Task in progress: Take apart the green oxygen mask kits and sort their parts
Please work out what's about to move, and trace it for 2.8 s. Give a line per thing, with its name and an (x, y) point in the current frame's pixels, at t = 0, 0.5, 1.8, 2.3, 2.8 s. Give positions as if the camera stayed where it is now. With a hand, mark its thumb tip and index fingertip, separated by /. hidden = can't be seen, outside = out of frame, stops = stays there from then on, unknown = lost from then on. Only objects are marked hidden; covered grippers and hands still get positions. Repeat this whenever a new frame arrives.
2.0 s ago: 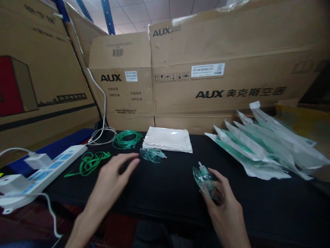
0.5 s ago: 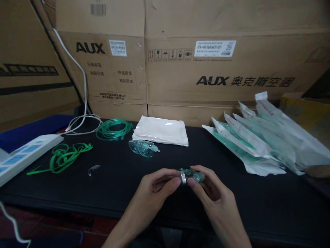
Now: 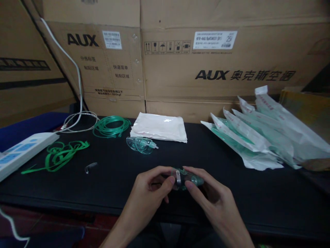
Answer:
clear green oxygen mask: (186, 179) (189, 185) (191, 182) (191, 177) (196, 180)
metal nose clip: (178, 177) (181, 181) (182, 175) (185, 170) (186, 171)
left hand: (177, 177)/(179, 176) (178, 183)/(179, 178) (183, 182)/(182, 186) (185, 174)/(182, 183) (183, 173)/(181, 176)
right hand: (186, 182)/(183, 172) (187, 186)/(184, 180) (187, 179)/(178, 174) (194, 176)/(186, 165) (190, 167)/(183, 170)

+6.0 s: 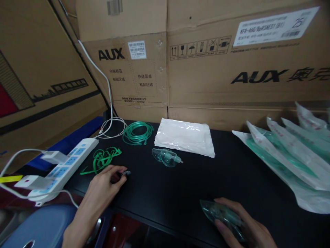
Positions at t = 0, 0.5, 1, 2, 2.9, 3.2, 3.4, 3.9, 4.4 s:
clear green oxygen mask: hidden (217, 200) (174, 154) (165, 154) (166, 157) stops
white and clear plastic pouch: (316, 123) (316, 123) (316, 123) (316, 123) outside outside hidden (218, 133) (215, 124)
coiled green tubing: hidden hidden hidden hidden hidden hidden hidden (212, 132) (212, 125)
left hand: (126, 174)/(126, 171) (126, 173)/(127, 169) (163, 156)/(168, 147) (161, 155)/(163, 150) (244, 214)/(256, 216) (283, 208)/(287, 201) outside/(282, 154) (224, 144)/(215, 129) (213, 137)/(208, 127)

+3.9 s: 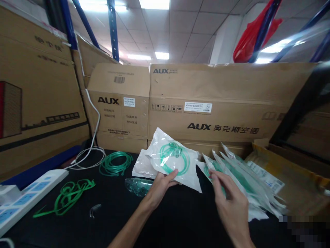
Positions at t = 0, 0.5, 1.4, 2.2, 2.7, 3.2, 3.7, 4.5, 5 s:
white and clear plastic pouch: (174, 160) (177, 155) (174, 154) (177, 159) (182, 162) (179, 164) (162, 152) (159, 164) (160, 164)
coiled green tubing: (174, 160) (177, 155) (176, 156) (177, 160) (184, 166) (183, 173) (207, 186) hidden hidden
clear green oxygen mask: (175, 150) (181, 147) (180, 148) (182, 153) (188, 158) (185, 161) (201, 171) hidden hidden
left hand: (179, 168)/(177, 158) (175, 163)/(175, 157) (172, 161)/(172, 158) (176, 167)/(177, 165) (171, 159)/(172, 169) (165, 157)/(162, 166) (149, 153)/(149, 156) (169, 172)/(166, 159) (176, 169)/(171, 159)
right hand: (209, 174)/(207, 171) (198, 168)/(199, 168) (197, 169)/(200, 171) (192, 169)/(192, 169) (192, 168)/(191, 173) (192, 172)/(191, 180) (215, 189)/(217, 196) unknown

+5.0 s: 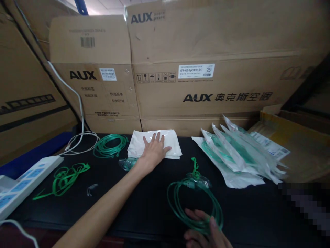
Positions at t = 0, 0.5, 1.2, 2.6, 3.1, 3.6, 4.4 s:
coiled green tubing: hidden (185, 208) (177, 194) (179, 203) (179, 203) (179, 199) (180, 202)
clear green oxygen mask: hidden (196, 190) (192, 188) (192, 188) (221, 225) outside (210, 246)
green elastic strap: hidden (195, 173) (200, 178) (196, 174) (207, 246) outside outside
left hand: (171, 148)/(166, 138) outside/(195, 223) (176, 213)/(180, 205) (177, 186)/(184, 189) (181, 188)/(188, 176) (163, 193)/(161, 184) (168, 184)/(172, 174)

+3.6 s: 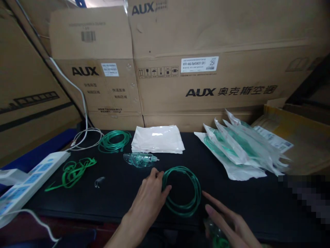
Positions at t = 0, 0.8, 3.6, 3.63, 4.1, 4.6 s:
coiled green tubing: (181, 191) (182, 193) (114, 142) stops
green elastic strap: (221, 242) (210, 244) hidden hidden hidden hidden
left hand: (166, 185)/(164, 177) (171, 177)/(174, 168) (116, 126)/(115, 124) (115, 125)/(113, 123) (200, 217)/(207, 200) (194, 192)/(200, 193)

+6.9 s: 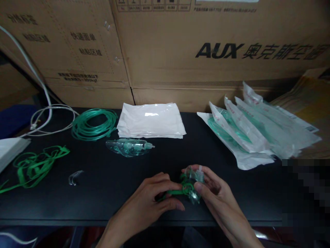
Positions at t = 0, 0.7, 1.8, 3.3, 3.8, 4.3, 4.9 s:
clear green oxygen mask: (193, 183) (197, 182) (195, 185) (183, 189) (190, 178) (187, 180) (185, 173)
green elastic strap: (178, 191) (163, 196) (176, 203) (168, 235) (188, 241) (19, 167) (14, 177)
left hand: (185, 204)/(185, 198) (146, 199)/(147, 204) (180, 187)/(179, 190) (176, 194)/(178, 199) (172, 228)/(175, 242) (8, 155)/(19, 159) (110, 171)/(116, 157)
right hand: (193, 182)/(188, 169) (196, 180)/(194, 167) (188, 198)/(192, 177) (186, 195)/(177, 187) (195, 180)/(194, 174) (191, 183)/(191, 175) (191, 185)/(189, 162)

